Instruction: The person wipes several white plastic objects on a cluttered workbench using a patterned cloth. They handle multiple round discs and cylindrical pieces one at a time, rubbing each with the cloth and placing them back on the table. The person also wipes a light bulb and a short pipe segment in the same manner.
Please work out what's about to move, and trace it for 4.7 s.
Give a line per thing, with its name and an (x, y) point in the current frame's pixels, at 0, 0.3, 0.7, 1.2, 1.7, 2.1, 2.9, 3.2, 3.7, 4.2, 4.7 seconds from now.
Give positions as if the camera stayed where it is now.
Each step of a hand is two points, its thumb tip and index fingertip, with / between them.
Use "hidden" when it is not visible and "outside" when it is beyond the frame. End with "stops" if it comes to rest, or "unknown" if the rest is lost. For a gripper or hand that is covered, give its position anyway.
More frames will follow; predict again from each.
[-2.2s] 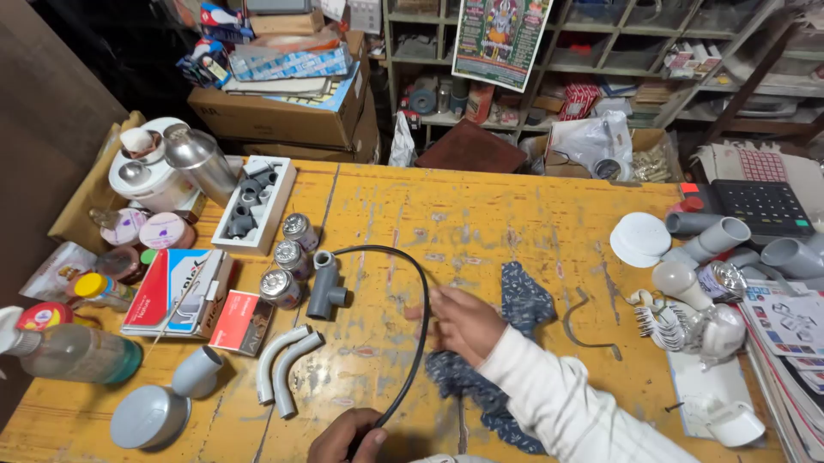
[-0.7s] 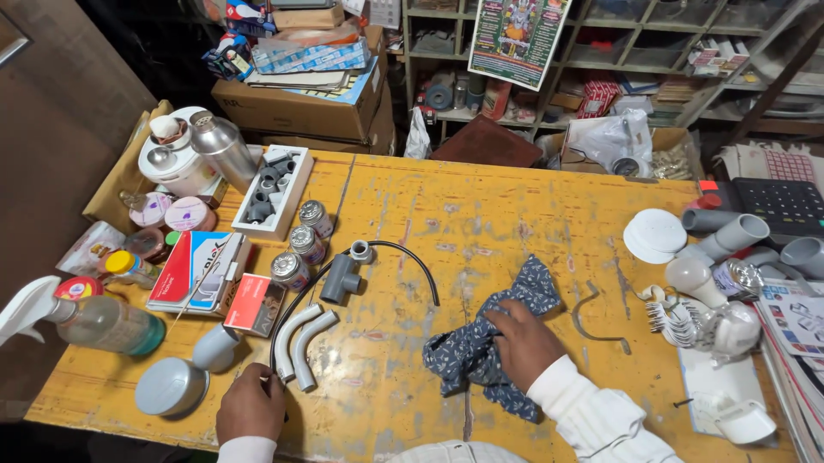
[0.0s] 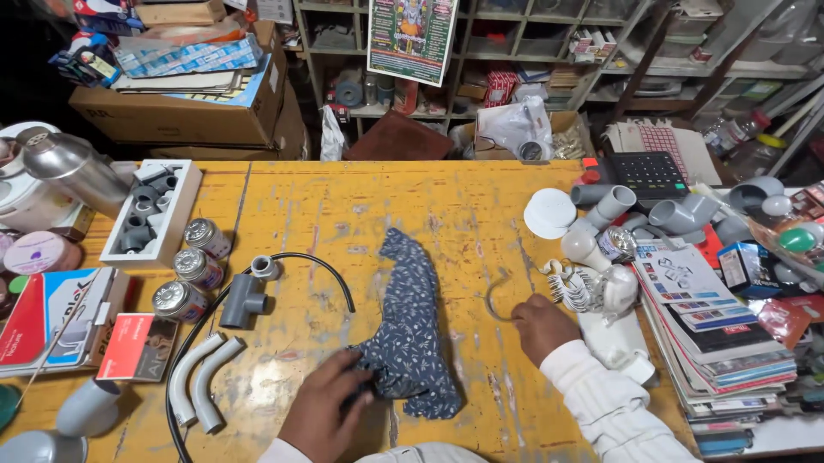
blue patterned cloth: (406, 337) (406, 298) (422, 329) (385, 402) (395, 350) (428, 289) (345, 374) (375, 354) (380, 331) (381, 363) (383, 348)
U-shaped metal pipe clamp: (491, 302) (374, 349) (310, 376) (346, 384) (369, 415) (365, 357) hidden hidden (362, 354) (343, 381) (339, 378)
left hand: (365, 398)/(366, 374) (353, 346)/(367, 337) (291, 358)/(309, 363) (360, 380)/(352, 370) (389, 411)/(375, 396) (361, 368)/(364, 336) (329, 351)/(336, 336) (359, 387)/(368, 391) (348, 373)/(355, 382) (333, 402)/(347, 398) (336, 392)/(345, 411)
right hand: (519, 322)/(516, 319) (403, 361)/(402, 356) (450, 350)/(446, 322) (379, 404)/(378, 396) (393, 358)/(380, 350) (425, 335)/(432, 336) (411, 374)/(387, 342) (413, 359)/(406, 333) (406, 325)/(403, 308) (385, 347)/(379, 341) (410, 322)/(395, 304)

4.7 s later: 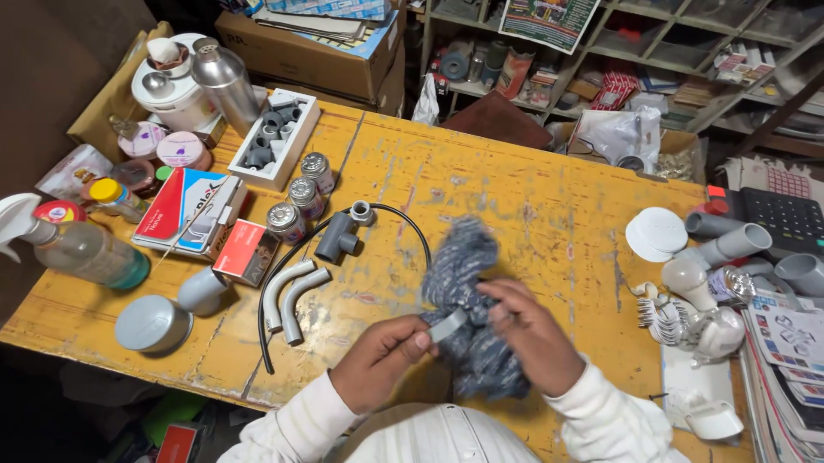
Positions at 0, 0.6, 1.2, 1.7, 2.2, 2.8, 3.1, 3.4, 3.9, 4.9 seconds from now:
blue patterned cloth: (470, 315) (470, 346) (463, 355) (469, 339) (475, 297) (481, 332) (481, 309) stops
U-shaped metal pipe clamp: (447, 325) (463, 338) (459, 355) (465, 341) (399, 275) (399, 291) (403, 273) (403, 273) (403, 273) (192, 192)
white plastic disc: (658, 233) (658, 233) (658, 233) (658, 233) (658, 233) (658, 233) (658, 233) (642, 212) (637, 233) (624, 235)
left hand: (427, 339)/(429, 359) (453, 353)/(446, 353) (452, 365)/(448, 366) (458, 359)/(461, 342) (376, 258)/(392, 276) (391, 311)/(394, 293) (382, 309)/(385, 282) (396, 340)/(395, 317) (396, 343)/(397, 325) (186, 221)/(187, 208)
right hand: (507, 298)/(490, 278) (480, 310)/(467, 295) (466, 331)/(453, 316) (480, 309)/(473, 306) (508, 277)/(492, 282) (504, 280)/(503, 293) (509, 294)/(527, 265) (630, 218)/(643, 193) (633, 258)/(632, 209) (621, 263)/(621, 216)

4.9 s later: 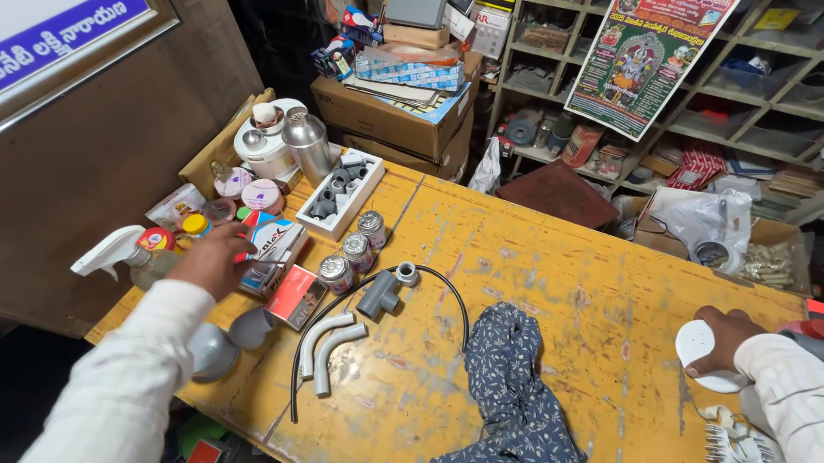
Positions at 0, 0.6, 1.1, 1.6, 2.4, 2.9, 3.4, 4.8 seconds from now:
white plastic disc: hidden hidden hidden hidden (614, 364) (621, 366) (585, 359) (470, 319)
white plastic disc: (699, 345) (691, 353) (670, 335) (625, 342) (622, 354) (646, 437) (639, 447) (639, 447)
left hand: (249, 264)/(252, 253) (343, 350)/(352, 333) (404, 429)/(410, 418) (404, 435)/(411, 420) (438, 427)/(444, 405) (488, 415)/(498, 392) (456, 422)/(465, 407) (458, 308)/(467, 294)
right hand: (693, 376)/(696, 320) (671, 378)/(701, 332) (643, 355)/(690, 317) (605, 375)/(637, 321) (613, 365)/(623, 330) (640, 437)/(652, 404) (578, 381)/(584, 326) (536, 454)/(511, 421)

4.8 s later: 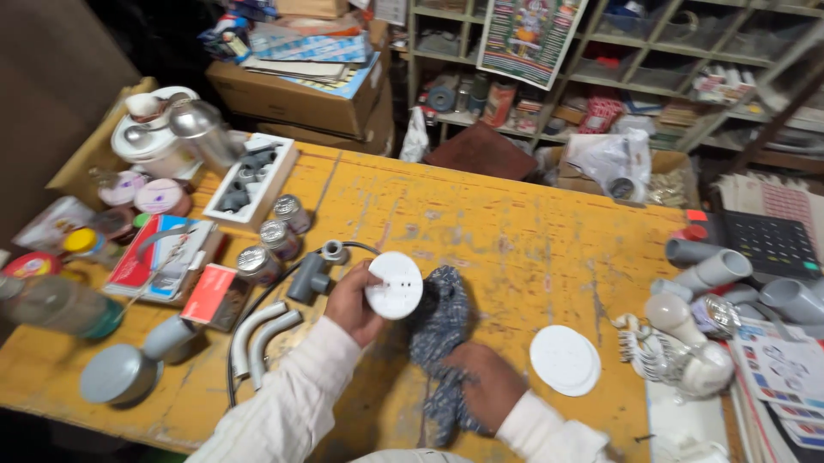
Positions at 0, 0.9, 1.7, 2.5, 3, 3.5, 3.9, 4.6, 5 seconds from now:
blue patterned cloth: (444, 345) (443, 355) (358, 331) (414, 377) (428, 396) (428, 396) (428, 396) (410, 425) (390, 444)
white plastic disc: (393, 286) (406, 344) hidden (360, 283) (343, 239) (333, 211) stops
white plastic disc: (563, 356) (563, 356) (563, 356) (563, 356) (563, 356) (548, 350) (544, 361) (340, 387) (381, 395)
left hand: (377, 277)/(385, 262) (378, 307)/(400, 309) (375, 316)/(436, 308) (377, 295)/(370, 254) (370, 205)/(350, 178) (415, 264)/(404, 228) (449, 372)/(451, 348) (330, 352)/(339, 347) (362, 330)/(417, 322)
right hand: (474, 393)/(447, 370) (460, 323)/(454, 296) (385, 361)/(405, 301) (469, 367)/(473, 346) (496, 427)/(506, 398) (540, 384)/(555, 318) (533, 394)/(550, 327) (458, 434)/(435, 401) (384, 368)/(388, 323)

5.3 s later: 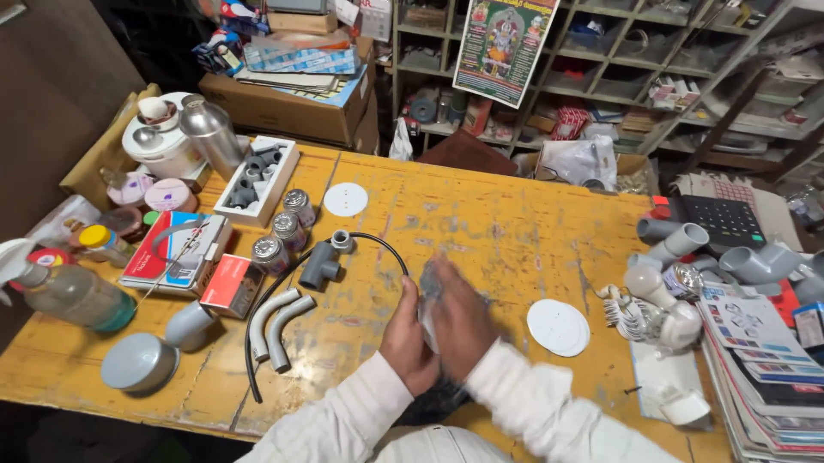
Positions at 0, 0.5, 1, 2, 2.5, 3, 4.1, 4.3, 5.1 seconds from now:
blue patterned cloth: (434, 328) (497, 327) (433, 351) (459, 346) (491, 339) (463, 354) (456, 313) (458, 341) (438, 336)
white plastic disc: (426, 323) (413, 305) (420, 300) (445, 287) (451, 292) (454, 295) (444, 329) (410, 300) (363, 230)
left hand: (400, 283)/(448, 281) (383, 275)/(403, 286) (395, 278)/(430, 275) (436, 279)/(432, 274) (456, 286)/(454, 274) (440, 283)/(443, 282) (435, 299)/(459, 300) (407, 281)/(410, 267) (362, 166)/(356, 142)
right hand: (436, 297)/(432, 274) (534, 268)/(512, 262) (429, 305)/(417, 276) (482, 276)/(477, 266) (471, 283)/(461, 275) (486, 292)/(477, 285) (457, 305)/(459, 276) (475, 301)/(478, 286) (448, 340)/(454, 307)

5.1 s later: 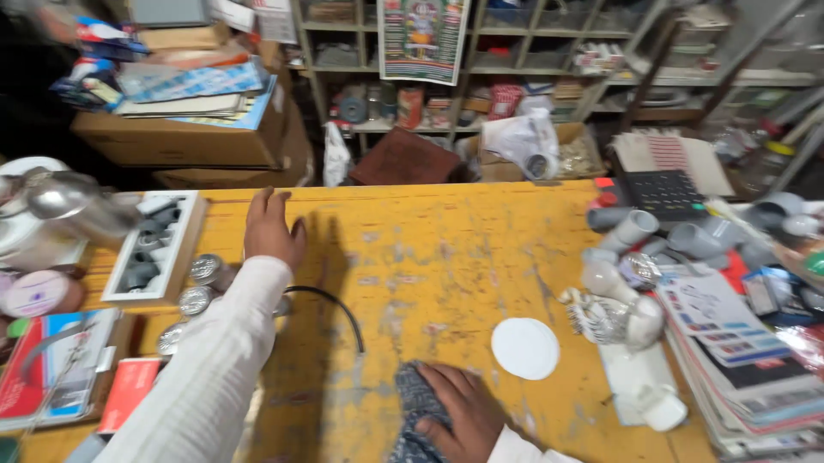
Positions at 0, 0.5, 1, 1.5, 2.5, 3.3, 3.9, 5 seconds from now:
blue patterned cloth: (420, 414) (452, 432) (440, 453) (413, 423) (447, 436) (410, 400) (458, 401) (462, 404)
white plastic disc: (317, 290) (288, 252) stops
white plastic disc: (524, 347) (534, 346) (389, 440) (400, 421) (418, 390) (434, 420) (447, 447) (444, 396)
left hand: (300, 220)/(288, 194) (399, 411)/(402, 398) (348, 404)/(402, 391) (362, 378)/(411, 367) (416, 387)/(427, 388) (383, 413)/(395, 365) (411, 422)/(465, 376) (455, 383)/(453, 389)
right hand: (431, 412)/(433, 368) (530, 376)/(537, 318) (442, 453)/(438, 410) outside/(393, 406) (431, 409)/(450, 404) outside/(374, 393) outside/(466, 405) (482, 353)/(472, 336)

